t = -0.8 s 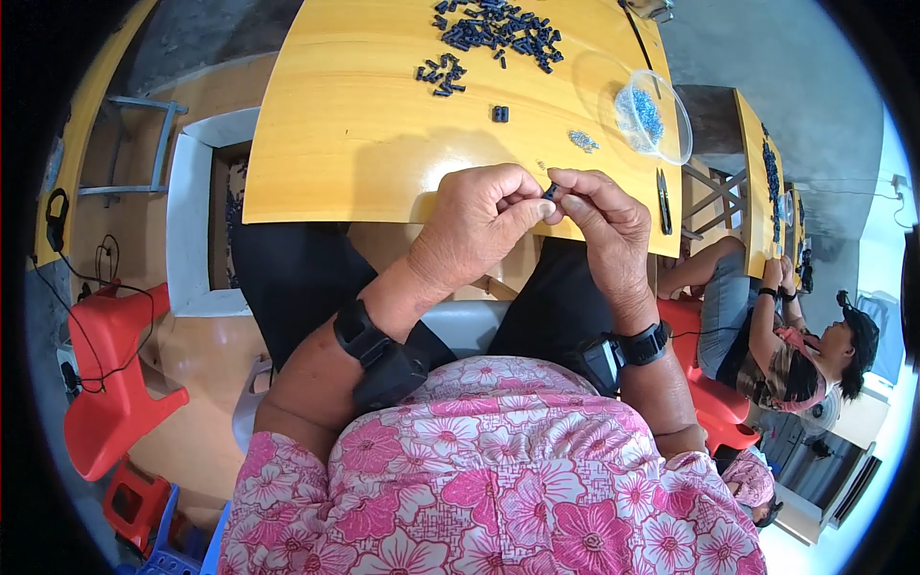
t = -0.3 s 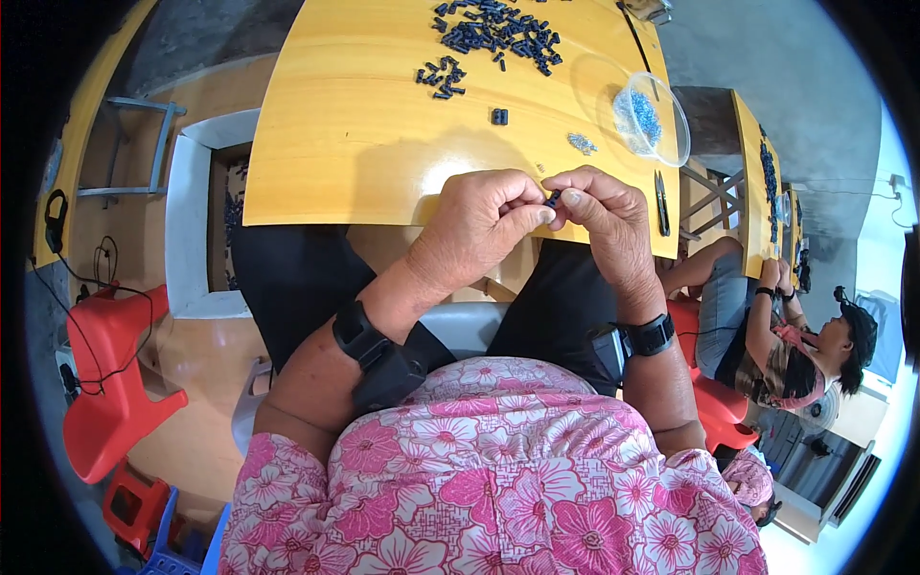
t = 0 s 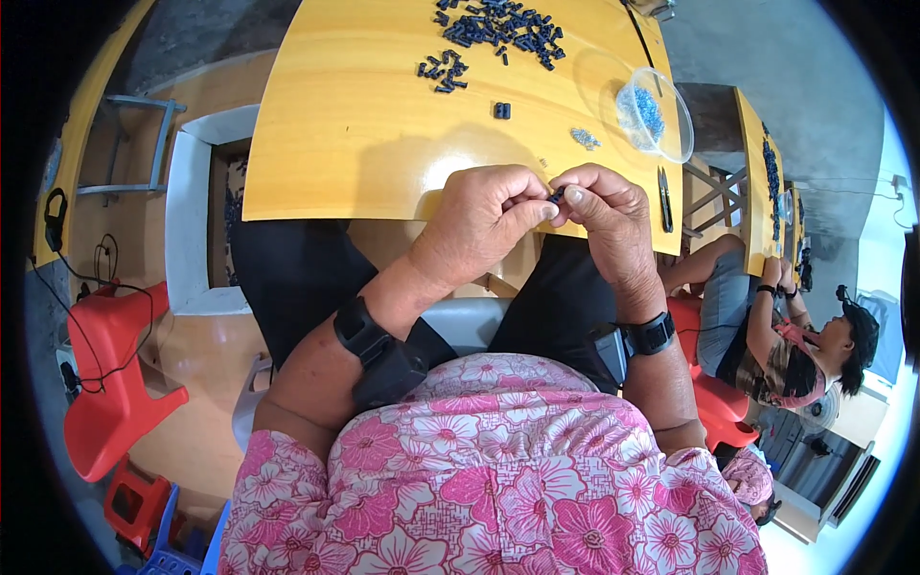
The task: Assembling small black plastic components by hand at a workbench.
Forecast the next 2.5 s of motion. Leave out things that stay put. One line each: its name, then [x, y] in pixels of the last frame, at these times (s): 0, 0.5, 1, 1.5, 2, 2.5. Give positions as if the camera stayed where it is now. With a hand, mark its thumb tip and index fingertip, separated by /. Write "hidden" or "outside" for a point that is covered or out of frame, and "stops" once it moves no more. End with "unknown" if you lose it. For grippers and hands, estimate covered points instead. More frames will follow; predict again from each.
small black plastic component: [556, 196] [558, 201] [559, 195] [562, 203] [561, 214] [567, 205]
left hand: [550, 209]/[544, 209] [545, 211]/[538, 213] [548, 210]/[545, 210] [556, 214]/[550, 215] [556, 221]/[558, 222] [556, 212]/[558, 217]
right hand: [566, 192]/[553, 188] [564, 199]/[557, 196] [586, 188]/[559, 174] [573, 191]/[554, 191] [567, 201]/[556, 208] [585, 189]/[556, 196]

